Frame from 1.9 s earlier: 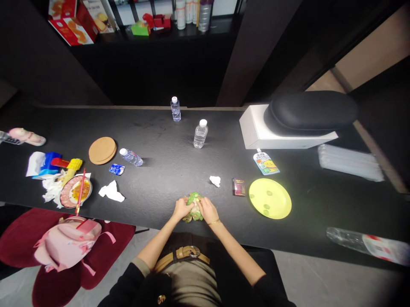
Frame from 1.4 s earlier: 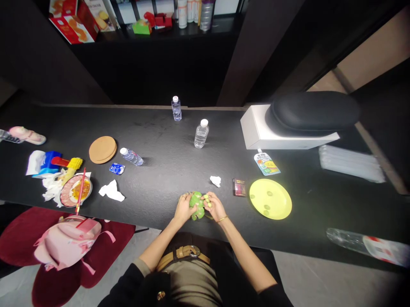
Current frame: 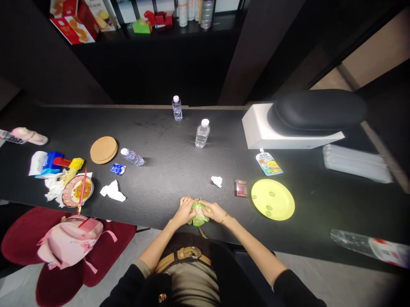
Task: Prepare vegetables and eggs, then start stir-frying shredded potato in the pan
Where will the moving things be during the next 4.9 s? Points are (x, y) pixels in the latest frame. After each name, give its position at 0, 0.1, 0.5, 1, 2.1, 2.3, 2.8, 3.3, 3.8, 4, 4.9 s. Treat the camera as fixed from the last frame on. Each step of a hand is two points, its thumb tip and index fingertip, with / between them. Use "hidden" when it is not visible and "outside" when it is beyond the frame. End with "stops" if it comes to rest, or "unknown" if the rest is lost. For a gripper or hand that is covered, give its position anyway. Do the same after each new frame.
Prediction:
green lotus seed pod: (199, 213) (199, 212) (198, 215) (196, 205) (196, 209) stops
left hand: (193, 209)/(198, 204) (193, 209)/(198, 203) (194, 209)/(199, 204) (190, 204)/(192, 198) (193, 205)/(198, 198) (194, 204)/(198, 198) (195, 203)/(199, 198) (195, 199)/(197, 197) (196, 201)/(198, 201) (196, 203)/(197, 202) (195, 206)/(198, 198)
right hand: (203, 210)/(197, 203) (204, 210)/(199, 201) (196, 203)/(200, 210) (210, 196)/(209, 202) (197, 205)/(199, 206) (198, 204)/(201, 207) (197, 205)/(200, 208) (199, 202)/(198, 200) (198, 203)/(194, 201) (199, 204)/(196, 202) (215, 194)/(215, 200)

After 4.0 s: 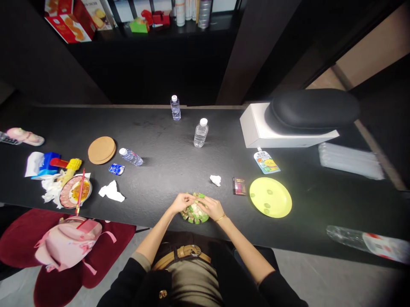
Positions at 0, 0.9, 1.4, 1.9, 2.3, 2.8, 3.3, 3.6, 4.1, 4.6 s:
handful of green lotus seeds: hidden (217, 205) (211, 206) (205, 207) (203, 206) (206, 209) (205, 209) (206, 205) (208, 208) hidden
left hand: (195, 202)/(197, 201) (194, 205)/(197, 197) (196, 205)/(201, 202) (198, 205)/(203, 205) (196, 206)/(201, 204) (196, 208)/(197, 200) (193, 210)/(195, 206) (193, 207)/(195, 204) (192, 201)/(192, 199) (187, 206)/(191, 200)
right hand: (198, 203)/(195, 201) (214, 192)/(214, 198) (199, 205)/(199, 205) (199, 205)/(198, 207) (198, 207)/(198, 209) (199, 208)/(200, 211) (198, 207)/(198, 210) (200, 202)/(199, 203) (203, 197)/(202, 201) (194, 201)/(193, 201)

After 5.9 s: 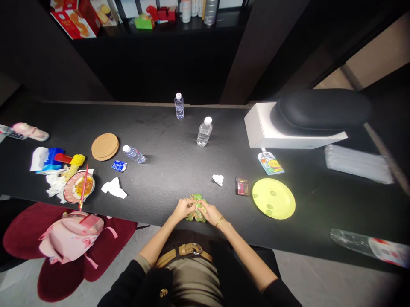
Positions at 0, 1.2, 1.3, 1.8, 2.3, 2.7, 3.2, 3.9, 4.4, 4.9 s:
green lotus seed pod: (196, 209) (197, 207) (197, 207) (198, 207) (195, 206) (195, 205) (195, 205) (195, 205) (156, 202) (67, 199)
handful of green lotus seeds: hidden (207, 209) (208, 208) (206, 208) (212, 206) (218, 204) hidden hidden hidden hidden
small crumpled tissue: (218, 179) (218, 179) (218, 179) (218, 179) (218, 179) (218, 179) (218, 179) (210, 189) (168, 197) hidden
left hand: (194, 205)/(198, 204) (196, 205)/(198, 206) (196, 205)/(198, 207) (196, 206)/(197, 207) (191, 195)/(193, 203) (221, 210)/(221, 201) (181, 197)/(184, 192) (143, 209)/(145, 203) (115, 190)/(116, 187) (85, 200)/(89, 201)
right hand: (199, 208)/(197, 205) (199, 207)/(198, 206) (200, 205)/(199, 206) (200, 204)/(199, 206) (199, 202)/(198, 204) (217, 193)/(215, 199) (277, 194)/(279, 195) (211, 189)/(206, 187) (163, 206)/(164, 197) (83, 200)/(89, 198)

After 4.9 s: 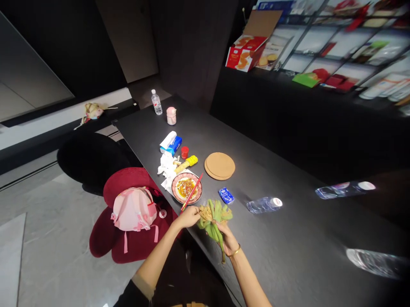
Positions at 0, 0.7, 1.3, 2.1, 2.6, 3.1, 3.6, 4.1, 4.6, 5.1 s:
green lotus seed pod: (215, 218) (194, 179) (186, 176) (186, 182) (187, 186) (193, 189) (193, 188) (201, 199) (209, 206) (205, 207)
pile of used tissues: (167, 165) (167, 164) (170, 167) (172, 167) (185, 173) (186, 175) (187, 174) (195, 182) (206, 186) (206, 192)
pink patterned bowl: (186, 188) (186, 188) (186, 188) (186, 188) (186, 188) (190, 190) (194, 193) (198, 198) (208, 204) (205, 204)
red chopsticks: (192, 193) (192, 193) (192, 193) (192, 193) (192, 193) (195, 192) (203, 196) (212, 200) (219, 213) (219, 214)
left hand: (201, 215)/(205, 220) (171, 182)/(173, 161) (173, 178)/(177, 167) (172, 171)/(175, 165) (184, 180)/(185, 172) (190, 186)/(194, 178) (192, 184)/(193, 176) (203, 192)/(204, 188) (212, 198)/(215, 188) (185, 169)/(184, 165)
right hand: (215, 224)/(212, 221) (194, 180)/(196, 178) (186, 177)/(190, 177) (193, 187)/(196, 187) (192, 186)/(194, 190) (192, 199)/(197, 192) unknown

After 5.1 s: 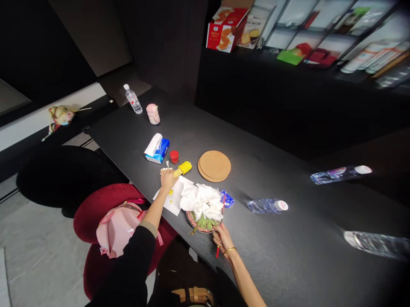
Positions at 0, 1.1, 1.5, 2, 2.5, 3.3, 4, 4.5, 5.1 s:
green lotus seed pod: (205, 222) (206, 221) (205, 221) (206, 222) (206, 222) (211, 225) (211, 226) (211, 235) outside
pile of used tissues: (204, 201) (205, 207) (205, 208) (205, 207) (205, 207) (209, 210) (210, 211) (223, 223) outside
pink patterned bowl: (204, 214) (205, 215) (205, 215) (206, 216) (205, 216) (210, 219) (211, 219) (212, 231) outside
red chopsticks: (221, 225) (222, 231) (221, 235) (222, 237) (222, 238) (228, 240) (228, 239) (230, 247) outside
partly eaten corn cob: (179, 171) (201, 196) (201, 196) (201, 196) (200, 195) (205, 199) (205, 199) (211, 206) outside
stained flat white napkin: (174, 197) (174, 197) (174, 197) (174, 197) (172, 194) (179, 190) (186, 184) (215, 207) hidden
small heap of food scraps: hidden (167, 170) (171, 173) (186, 175) (186, 183) (184, 183) hidden hidden hidden
left hand: (177, 176)/(174, 171) (179, 178)/(178, 171) (169, 173)/(172, 172) (186, 176)/(183, 168) (170, 181)/(165, 179) (180, 210)/(181, 194) (187, 189)/(187, 186) (214, 215)/(211, 214) outside
right hand: (212, 225)/(214, 221) (215, 228)/(217, 225) (215, 228)/(217, 224) (215, 228)/(217, 223) (217, 227)/(218, 224) (222, 229)/(224, 228) (222, 230)/(225, 228) (224, 243)/(225, 241) outside

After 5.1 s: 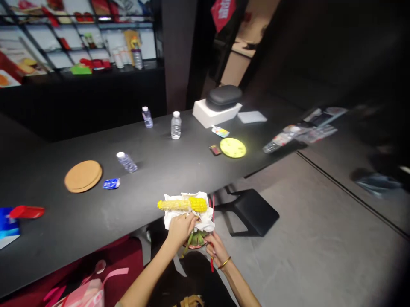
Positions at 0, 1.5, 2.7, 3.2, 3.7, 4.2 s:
green lotus seed pod: (197, 238) outside (324, 68) (281, 54) (257, 41) (232, 38)
pile of used tissues: (202, 219) outside (325, 65) (282, 51) (256, 38) (231, 36)
pink patterned bowl: (195, 235) outside hidden (280, 57) (255, 43) (231, 39)
red chopsticks: (212, 235) outside hidden (284, 55) (258, 41) (234, 38)
partly eaten corn cob: (184, 205) outside (315, 64) (275, 51) (251, 38) (227, 36)
left hand: (194, 219)/(193, 221) outside (319, 65)/(314, 63) (279, 49)/(276, 48) (255, 38)/(251, 36) (230, 35)/(227, 35)
right hand: (205, 238)/(206, 235) outside unknown

